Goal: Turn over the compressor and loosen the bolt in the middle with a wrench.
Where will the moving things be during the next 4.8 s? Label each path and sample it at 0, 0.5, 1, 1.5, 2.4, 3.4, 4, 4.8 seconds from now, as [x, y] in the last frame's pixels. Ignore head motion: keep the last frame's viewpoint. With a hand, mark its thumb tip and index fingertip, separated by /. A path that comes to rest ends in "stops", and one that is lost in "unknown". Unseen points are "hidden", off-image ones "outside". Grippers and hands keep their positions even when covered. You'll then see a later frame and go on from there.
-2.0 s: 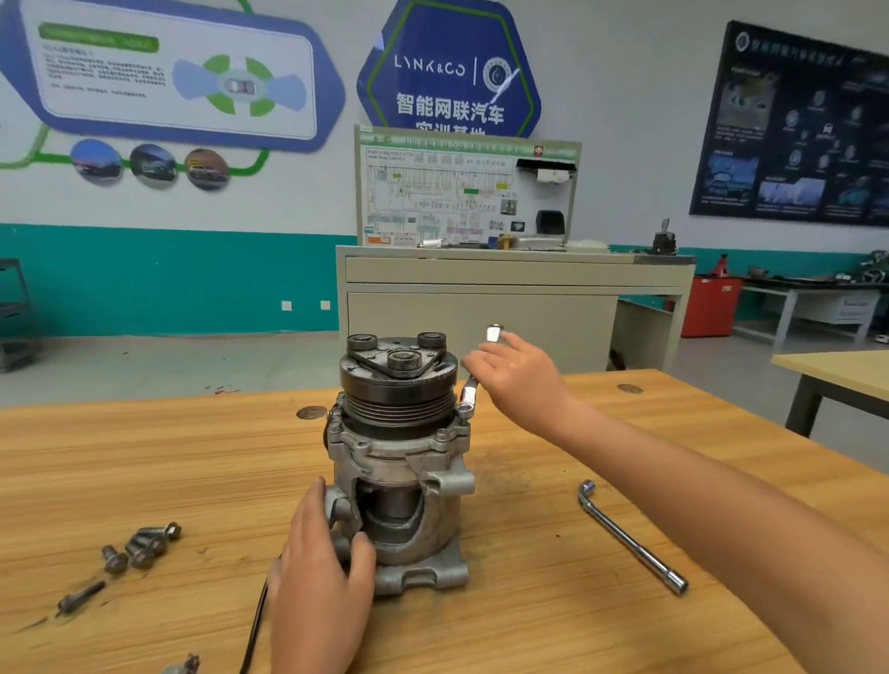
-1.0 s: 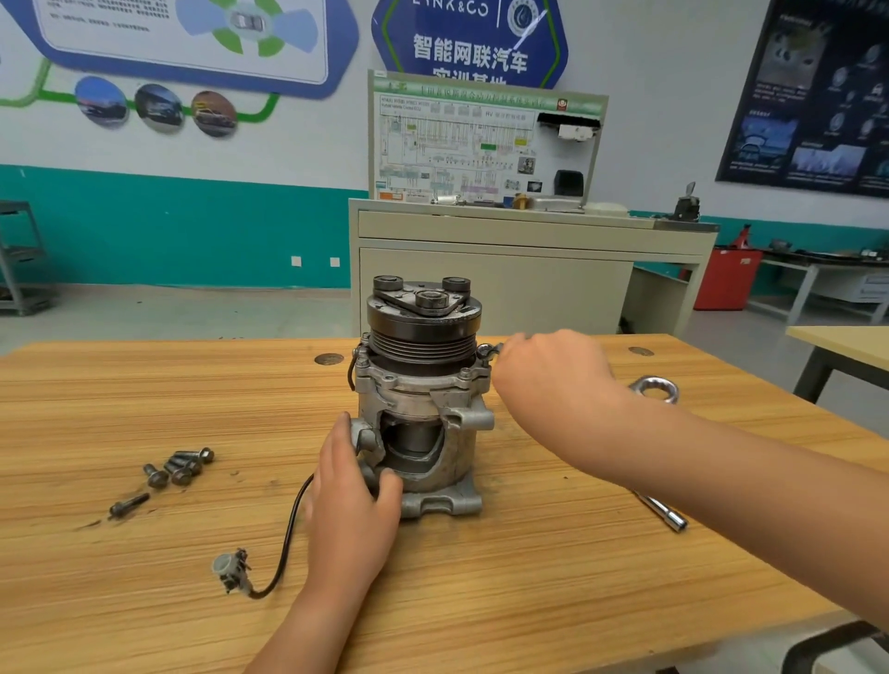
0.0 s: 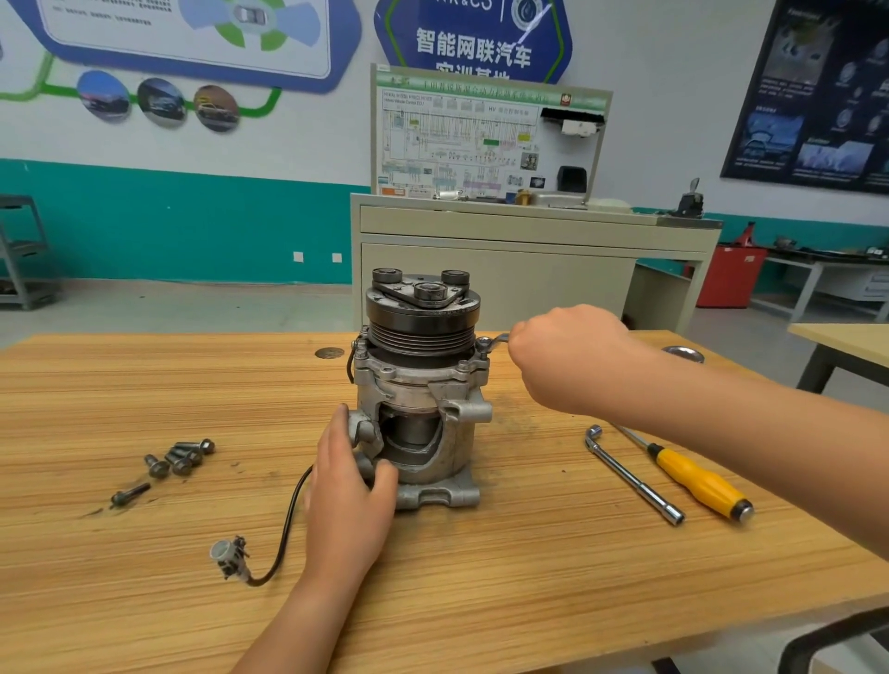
silver offset ring wrench: [503, 338] [516, 343] [510, 335] [517, 340] [532, 288] [527, 348] [542, 336] [525, 328]
right hand: [538, 350]/[531, 358] [548, 343]/[494, 308] [535, 338]/[515, 308] [540, 351]/[543, 339] [540, 313]/[530, 266] [577, 364]/[555, 368] [589, 352]/[570, 344] [570, 321]/[540, 311]

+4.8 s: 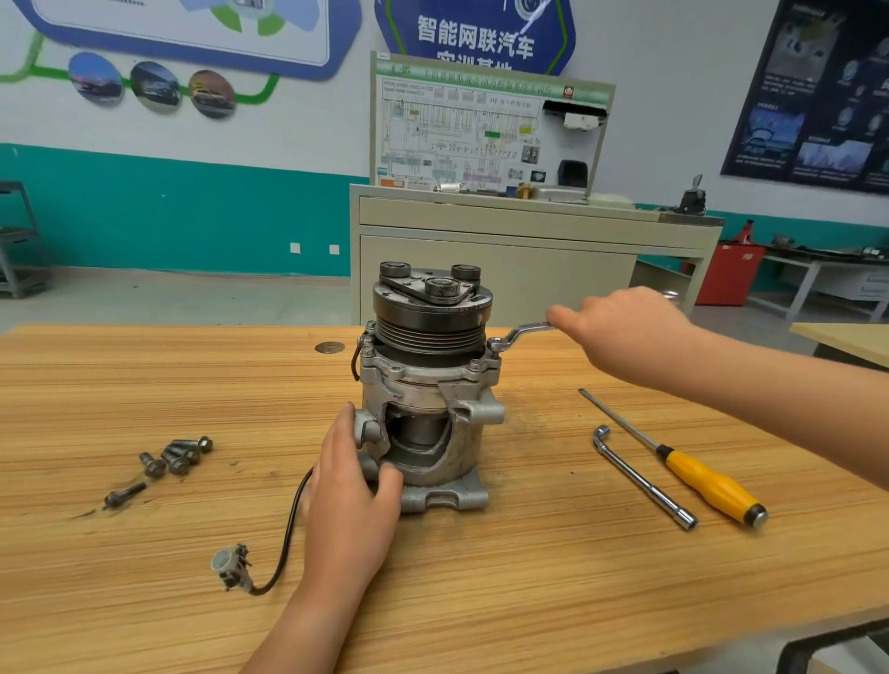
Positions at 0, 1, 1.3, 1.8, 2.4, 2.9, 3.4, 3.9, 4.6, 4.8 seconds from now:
silver offset ring wrench: [536, 327] [539, 344] [528, 346] [521, 324] [560, 328] [527, 342] [537, 333] [536, 293] [525, 342] [539, 338]
right hand: [583, 320]/[551, 309] [593, 351]/[553, 332] [580, 362]/[552, 312] [561, 314]/[540, 313] [574, 337]/[551, 309] [577, 355]/[546, 321] [575, 330]/[579, 338] [534, 308]/[533, 306] [578, 357]/[547, 332] [567, 347]/[551, 329]

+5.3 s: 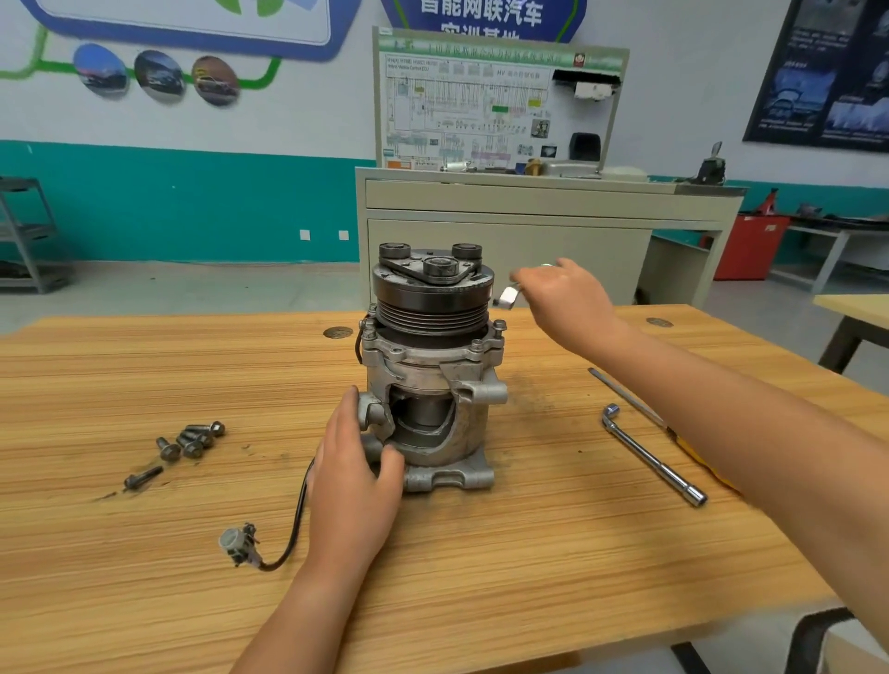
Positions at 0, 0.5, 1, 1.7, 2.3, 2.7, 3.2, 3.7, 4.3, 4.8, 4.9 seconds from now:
silver offset ring wrench: [511, 293] [548, 323] [528, 318] [511, 301] [561, 285] [522, 317] [519, 298] [556, 195] [521, 318] [513, 300] [504, 300]
right hand: [536, 281]/[518, 274] [587, 334]/[549, 307] [559, 335]/[562, 332] [557, 287]/[536, 281] [597, 302]/[574, 279] [568, 317]/[540, 315] [561, 282]/[521, 271] [566, 241]/[551, 192] [577, 332]/[526, 277] [548, 290]/[531, 289] [534, 289]/[525, 289]

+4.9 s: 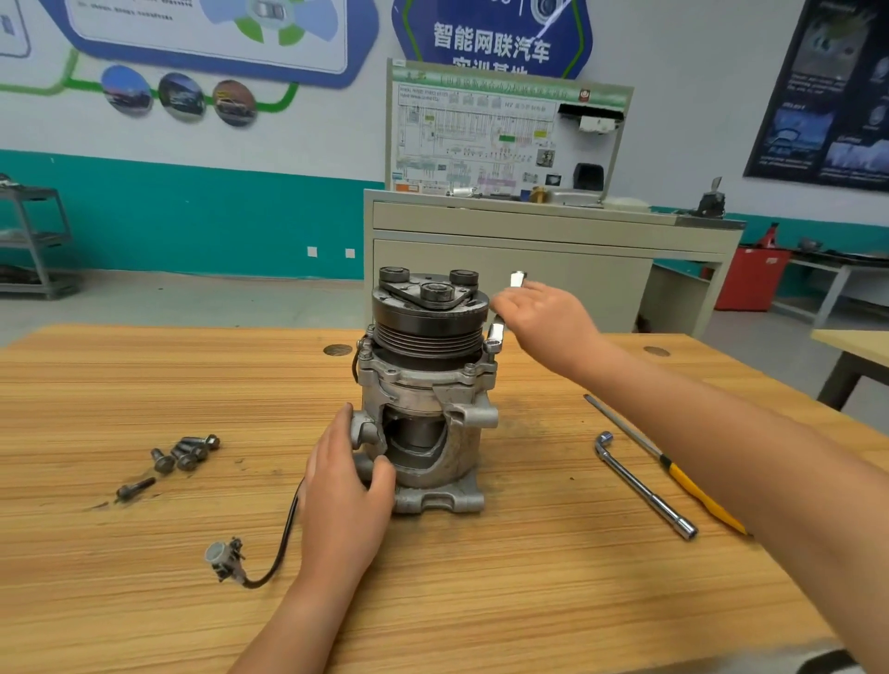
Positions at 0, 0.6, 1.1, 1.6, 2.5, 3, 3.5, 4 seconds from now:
silver offset ring wrench: [499, 325] [517, 344] [523, 330] [562, 372] [544, 409] [542, 412] [545, 413] [526, 410]
short dark bolt: [492, 349] [490, 347] [490, 348] [501, 347] [354, 282] [281, 249] [136, 497] [163, 489]
left hand: [378, 454]/[343, 396] [374, 459]/[342, 398] [375, 459]/[342, 397] [495, 280]/[511, 261] [499, 344]/[497, 341] [274, 245]/[267, 232] [143, 491]/[136, 476] [346, 489]/[364, 467]
right hand: [528, 316]/[519, 315] [570, 356]/[529, 329] [569, 323]/[536, 313] [546, 362]/[535, 365] [531, 420]/[528, 439] [529, 419]/[523, 432] [531, 421]/[526, 434] [478, 424]/[488, 429]

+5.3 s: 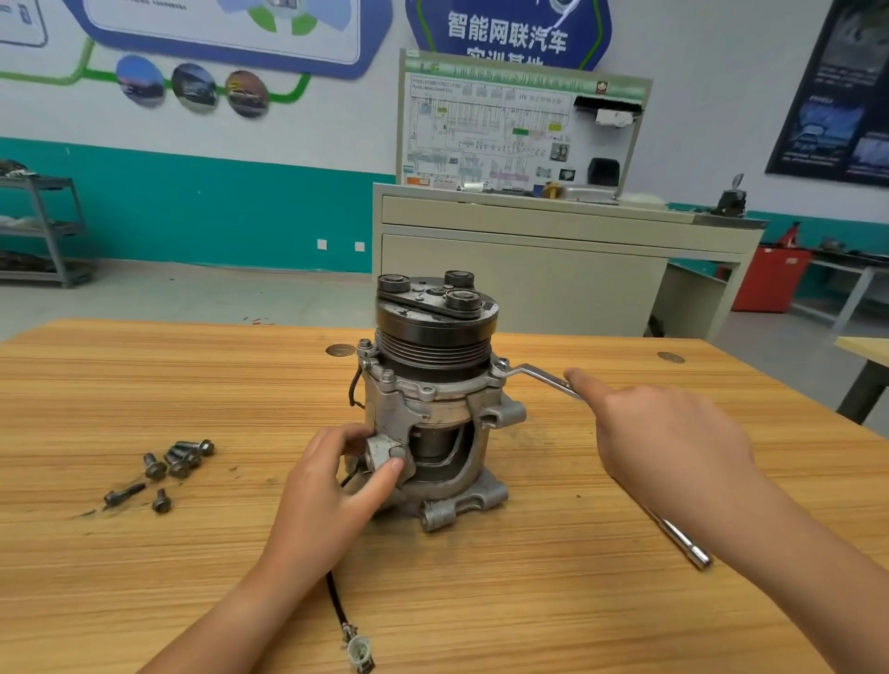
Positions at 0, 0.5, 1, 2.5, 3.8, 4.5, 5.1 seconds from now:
silver offset ring wrench: [560, 385] [562, 358] [571, 289] [505, 338] [512, 337] [550, 374] [538, 353]
right hand: [610, 402]/[554, 343] [597, 359]/[559, 315] [568, 311]/[559, 294] [526, 332]/[514, 325] [538, 327]/[518, 322] [579, 382]/[535, 333] [571, 342]/[529, 321]

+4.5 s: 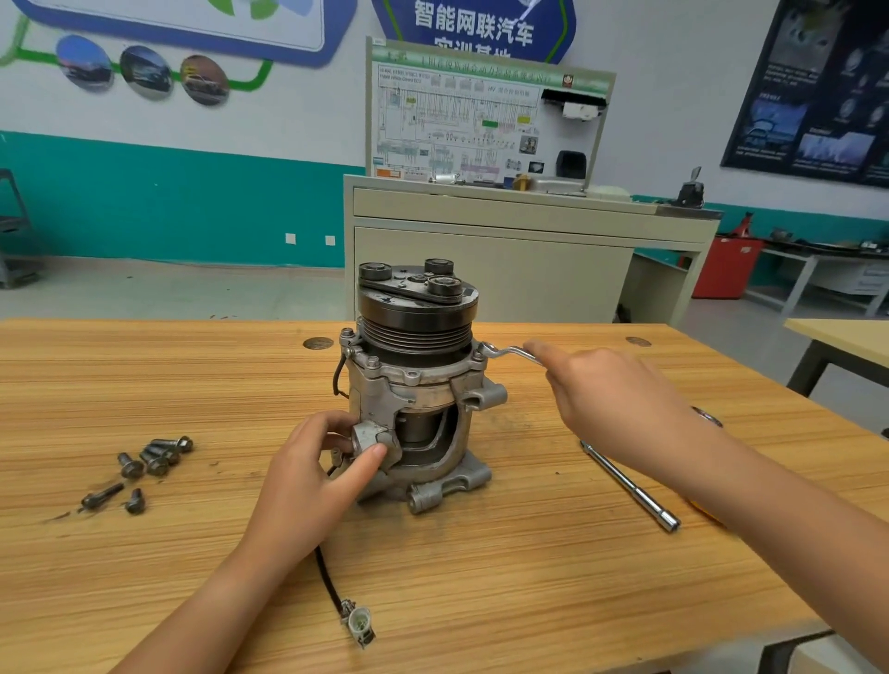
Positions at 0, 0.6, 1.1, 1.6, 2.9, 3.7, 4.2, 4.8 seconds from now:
silver offset ring wrench: [529, 356] [516, 337] [555, 273] [507, 350] [510, 351] [506, 299] [513, 351] [495, 322]
right hand: [557, 362]/[514, 317] [547, 325]/[507, 306] [552, 306]/[548, 274] [550, 360]/[521, 348] [554, 363]/[525, 347] [516, 296]/[507, 277] [561, 364]/[529, 326] [532, 309]/[512, 305]

